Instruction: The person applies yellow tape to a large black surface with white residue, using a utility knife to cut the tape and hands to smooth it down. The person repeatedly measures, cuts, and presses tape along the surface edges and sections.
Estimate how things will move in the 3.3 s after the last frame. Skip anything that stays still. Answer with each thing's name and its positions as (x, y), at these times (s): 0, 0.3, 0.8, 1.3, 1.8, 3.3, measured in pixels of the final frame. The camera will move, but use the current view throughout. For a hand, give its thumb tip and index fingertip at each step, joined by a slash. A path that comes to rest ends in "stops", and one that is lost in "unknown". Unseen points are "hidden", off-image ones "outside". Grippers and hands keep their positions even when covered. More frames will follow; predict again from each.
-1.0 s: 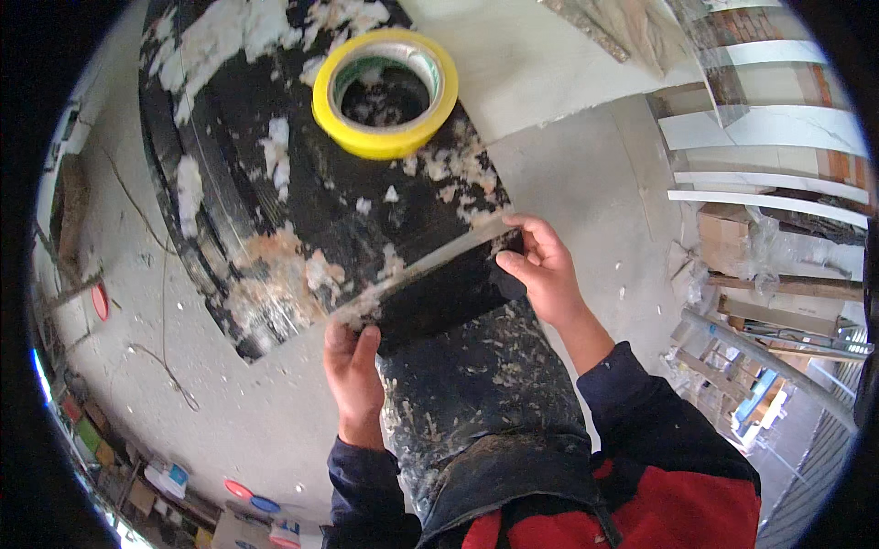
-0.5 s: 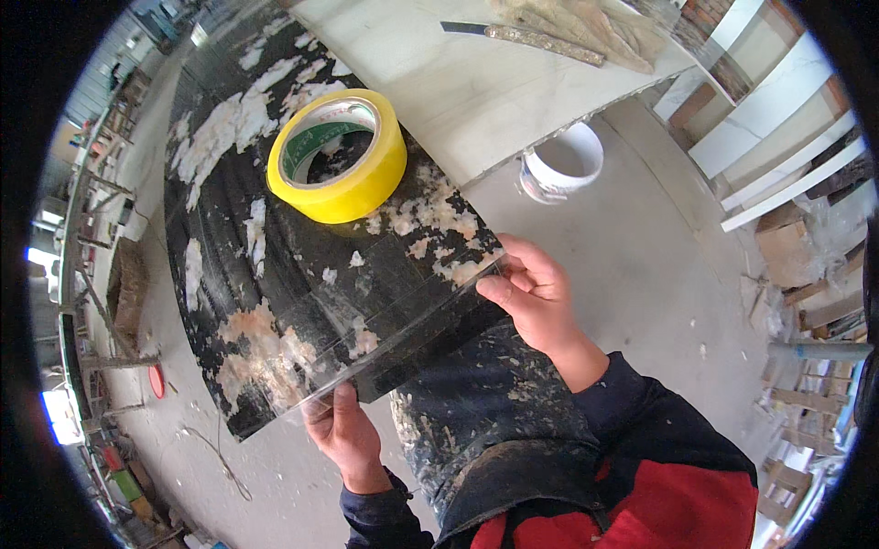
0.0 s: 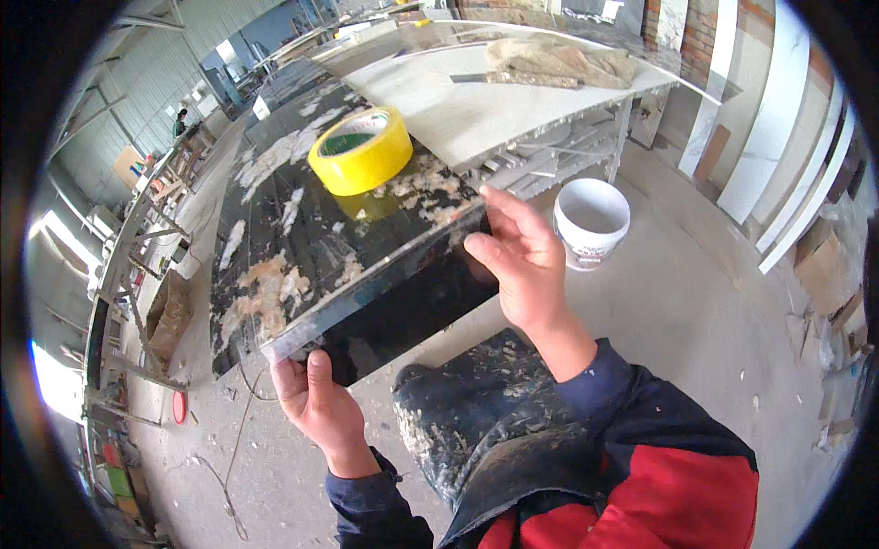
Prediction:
left hand: (315, 354)/(289, 323) (309, 361)/(280, 329) (308, 360)/(277, 331) (322, 347)/(298, 321) (308, 350)/(273, 323) (302, 361)/(272, 333)
right hand: (471, 241)/(477, 186) (470, 241)/(479, 184) (469, 242)/(480, 188) (466, 248)/(470, 209) (470, 239)/(474, 190) (474, 242)/(481, 193)

